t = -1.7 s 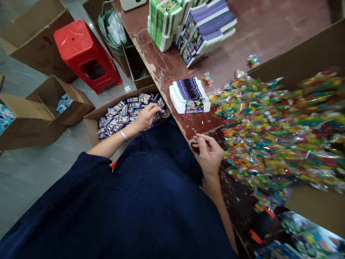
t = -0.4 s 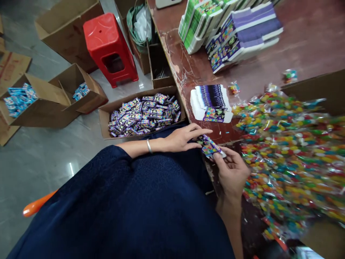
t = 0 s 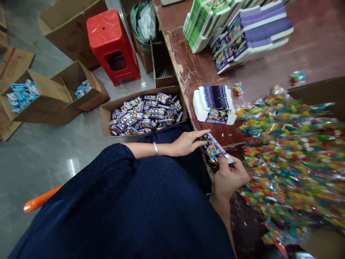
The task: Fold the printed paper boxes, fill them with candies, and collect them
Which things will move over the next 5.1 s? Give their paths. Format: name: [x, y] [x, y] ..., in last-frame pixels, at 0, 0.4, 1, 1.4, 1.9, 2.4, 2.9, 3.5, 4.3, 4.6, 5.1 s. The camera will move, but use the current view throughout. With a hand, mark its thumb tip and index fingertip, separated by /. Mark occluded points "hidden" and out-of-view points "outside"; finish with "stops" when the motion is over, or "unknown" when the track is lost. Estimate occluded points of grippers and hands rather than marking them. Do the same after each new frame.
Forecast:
purple printed paper box: [214, 148] [210, 152] [219, 149] [224, 150] [229, 151] [216, 156] [212, 153] hidden hidden hidden hidden
purple printed paper box: [217, 116] [217, 116] [217, 116] [217, 116] [217, 116] [217, 116] [217, 116] [217, 116] [222, 114] [223, 111] [231, 148]
small clear candy packet: hidden hidden [248, 150] [259, 150] hidden hidden hidden hidden hidden hidden hidden
left hand: [205, 143]/[212, 132] [208, 144]/[218, 132] [213, 151]/[212, 144] [218, 153]/[216, 147] [227, 156]/[232, 140] [219, 157]/[217, 143] [212, 153]/[222, 143] [172, 113]/[174, 105] [215, 119]/[222, 111] [216, 118]/[224, 109] [229, 152]/[222, 147]
right hand: [219, 153]/[221, 154] [220, 157]/[216, 155] [247, 153]/[251, 148] [261, 152]/[268, 152] [239, 152]/[240, 149] [230, 149]/[233, 152] [226, 146]/[223, 151] [225, 152]/[224, 148] [228, 157]/[224, 153] [230, 154]/[224, 151] [230, 153]/[235, 150]

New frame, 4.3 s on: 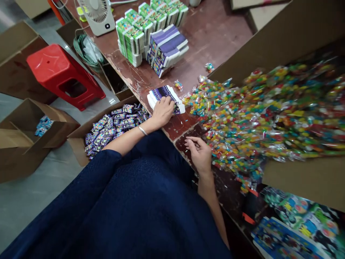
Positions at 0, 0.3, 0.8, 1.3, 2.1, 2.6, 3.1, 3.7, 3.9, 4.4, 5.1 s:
purple printed paper box: [174, 108] [174, 106] [186, 132] [181, 147] [187, 136] [186, 143] [187, 146] [187, 147] [188, 147] [190, 138] [190, 136]
small clear candy packet: hidden hidden hidden hidden hidden hidden hidden hidden [217, 139] [207, 131] hidden
left hand: [171, 114]/[173, 105] [171, 112]/[173, 104] [185, 136]/[180, 134] [188, 151]/[188, 154] [188, 138]/[186, 122] [190, 141]/[187, 133] [186, 145]/[191, 133] [186, 144]/[182, 137] [184, 142]/[181, 132] [184, 145]/[185, 138] [191, 143]/[190, 127]
right hand: [188, 139]/[186, 138] [188, 137]/[186, 136] [185, 136]/[190, 132] [187, 145]/[190, 146] [192, 135]/[194, 130] [194, 137]/[198, 137] [194, 137]/[195, 139] [211, 138]/[211, 138] [215, 136]/[222, 133] [214, 130]/[216, 132] [195, 134]/[199, 130]

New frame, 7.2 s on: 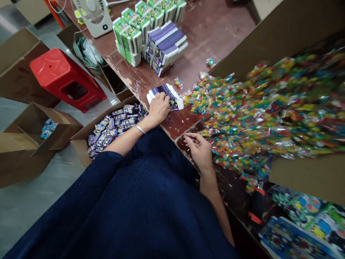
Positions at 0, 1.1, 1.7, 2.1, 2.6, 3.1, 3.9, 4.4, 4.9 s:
purple printed paper box: [171, 104] [188, 138] [193, 135] [192, 140] [183, 144] [183, 145] [182, 129] [190, 134] [192, 136]
left hand: [169, 110]/[169, 102] [184, 148]/[190, 138] [191, 140]/[189, 131] [190, 145]/[194, 128] [187, 143]/[186, 133] [184, 145]/[190, 133] [180, 138]/[182, 126] [184, 141]/[187, 132] [193, 145]/[192, 129]
right hand: [186, 137]/[185, 135] [186, 141]/[191, 133] [194, 136]/[195, 135] [198, 136]/[198, 130] [192, 134]/[196, 134] [193, 135]/[195, 138] [202, 131]/[206, 129] [202, 128]/[201, 129] [194, 135]/[197, 128]

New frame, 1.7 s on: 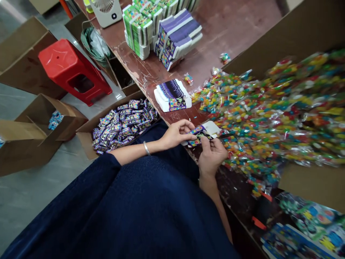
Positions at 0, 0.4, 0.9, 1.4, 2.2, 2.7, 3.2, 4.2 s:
purple printed paper box: [201, 134] [199, 140] [188, 143] [189, 143] [191, 127] [198, 133] [201, 135] [196, 139]
left hand: [198, 139]/[196, 129] [197, 145]/[202, 127] [193, 142]/[193, 132] [190, 144]/[198, 132] [186, 136]/[189, 124] [190, 140]/[193, 131] [201, 144]/[200, 128] [195, 144]/[200, 128]
right hand: [201, 136]/[202, 135] [206, 135]/[206, 130] [199, 133]/[204, 134] [201, 134]/[202, 137] [209, 130]/[214, 129] [211, 128]/[210, 129] [202, 134]/[205, 128] [204, 129]/[201, 133]

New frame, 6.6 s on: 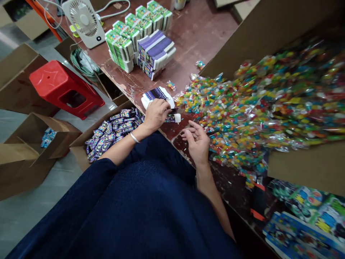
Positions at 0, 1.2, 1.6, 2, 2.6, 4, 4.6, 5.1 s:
purple printed paper box: [168, 117] [185, 136] [183, 144] [182, 145] [182, 147] [180, 136] [186, 138] [185, 139]
small clear candy packet: hidden hidden hidden hidden hidden [204, 138] [193, 134] hidden
left hand: [170, 111]/[169, 112] [188, 135]/[184, 126] [187, 141]/[187, 135] [187, 141]/[180, 133] [184, 144]/[189, 131] [174, 143]/[176, 136] [181, 144]/[182, 139] [182, 146]/[183, 138]
right hand: [185, 130]/[187, 121] [188, 137]/[188, 134] [191, 137]/[190, 136] [190, 136]/[192, 138] [191, 135]/[191, 141] [200, 137]/[205, 139] [199, 131]/[198, 135] [194, 131]/[189, 136]

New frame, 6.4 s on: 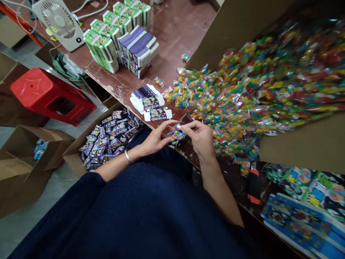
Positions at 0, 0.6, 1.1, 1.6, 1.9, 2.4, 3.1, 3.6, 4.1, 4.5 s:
purple printed paper box: [177, 135] [151, 139] hidden hidden hidden hidden hidden hidden hidden hidden
cardboard carton of purple candy boxes: [108, 137] [108, 137] [108, 137] [111, 136] [111, 137] [113, 139] [110, 131] [109, 133] [107, 137] [98, 139]
left hand: [175, 139]/[178, 124] [148, 139]/[149, 131] [85, 134]/[86, 133] [98, 124]/[100, 124] [89, 131]/[90, 129] [87, 130]/[90, 130] [85, 128]/[87, 129] [85, 127]/[86, 129] unknown
right hand: [181, 126]/[183, 129] [159, 136]/[161, 129] [167, 132]/[167, 131] [161, 143]/[160, 143] [132, 142]/[131, 143] [132, 141]/[133, 143] [132, 139]/[133, 141] [132, 139]/[133, 142] [132, 142]/[132, 143] [162, 140]/[158, 139]

